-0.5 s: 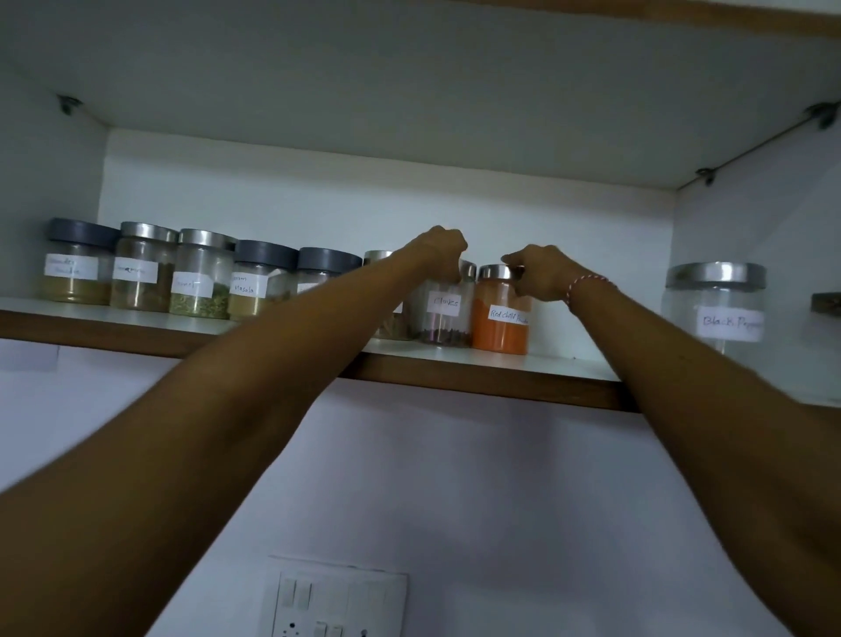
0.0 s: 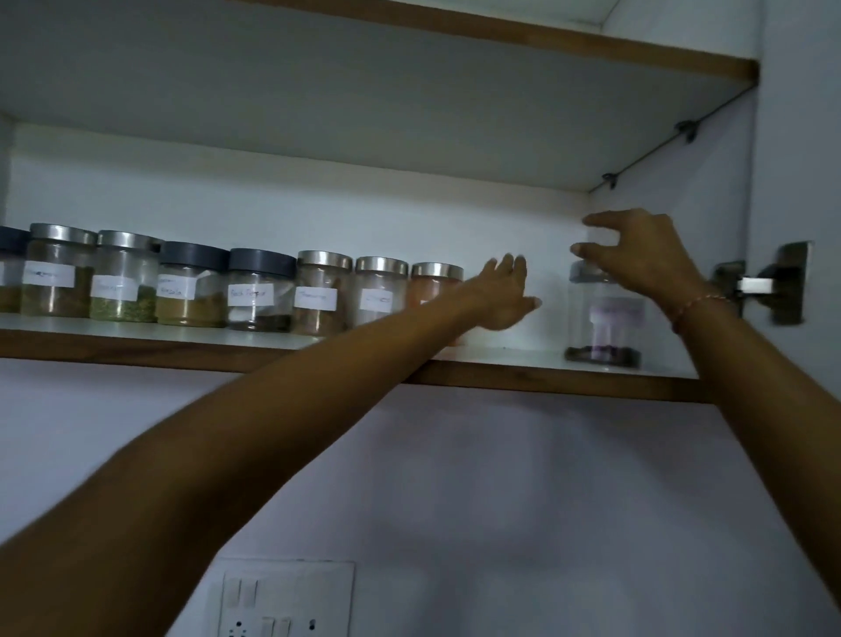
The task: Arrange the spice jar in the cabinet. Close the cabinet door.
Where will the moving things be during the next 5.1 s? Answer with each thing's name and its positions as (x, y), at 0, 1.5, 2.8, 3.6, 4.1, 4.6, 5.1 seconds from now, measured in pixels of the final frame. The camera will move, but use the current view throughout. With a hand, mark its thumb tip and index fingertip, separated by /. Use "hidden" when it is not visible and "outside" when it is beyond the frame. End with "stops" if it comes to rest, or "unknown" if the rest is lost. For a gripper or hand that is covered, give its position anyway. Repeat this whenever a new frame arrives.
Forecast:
black pepper jar with steel lid: (606, 315) (485, 309) (477, 297) stops
left hand: (535, 299)/(518, 255) (490, 356)/(460, 334) (573, 457)/(531, 357) unknown
right hand: (572, 242)/(585, 213) (503, 292)/(485, 253) (584, 389)/(602, 306) unknown

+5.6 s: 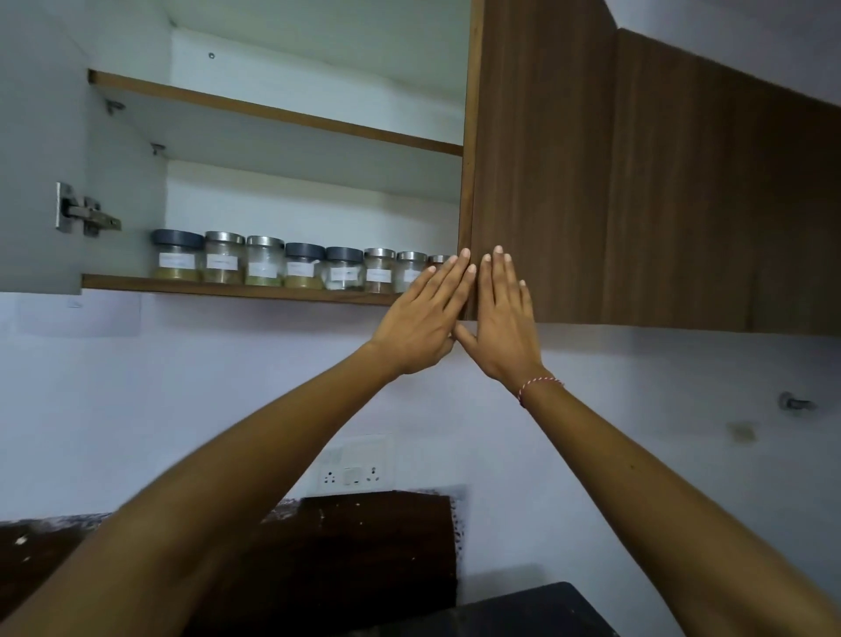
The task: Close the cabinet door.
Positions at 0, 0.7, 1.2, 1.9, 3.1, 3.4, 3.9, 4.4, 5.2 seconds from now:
wooden cabinet door with white scuff: (541, 158) (472, 195) (481, 176) stops
plain wooden cabinet door: (39, 144) (39, 144) (39, 144) (39, 144) outside outside (217, 76) (254, 142) (251, 164)
left hand: (457, 323)/(468, 261) (398, 333)/(408, 285) (399, 341)/(404, 288) (39, 277)/(30, 187) outside (21, 191)/outside (364, 273)/(358, 177) (382, 326)/(351, 250) (364, 341)/(369, 278)
right hand: (448, 312)/(486, 254) (412, 341)/(430, 293) (406, 343)/(427, 294) (27, 286)/(73, 202) outside outside (315, 296)/(322, 193) (351, 326)/(367, 240) (360, 325)/(383, 263)

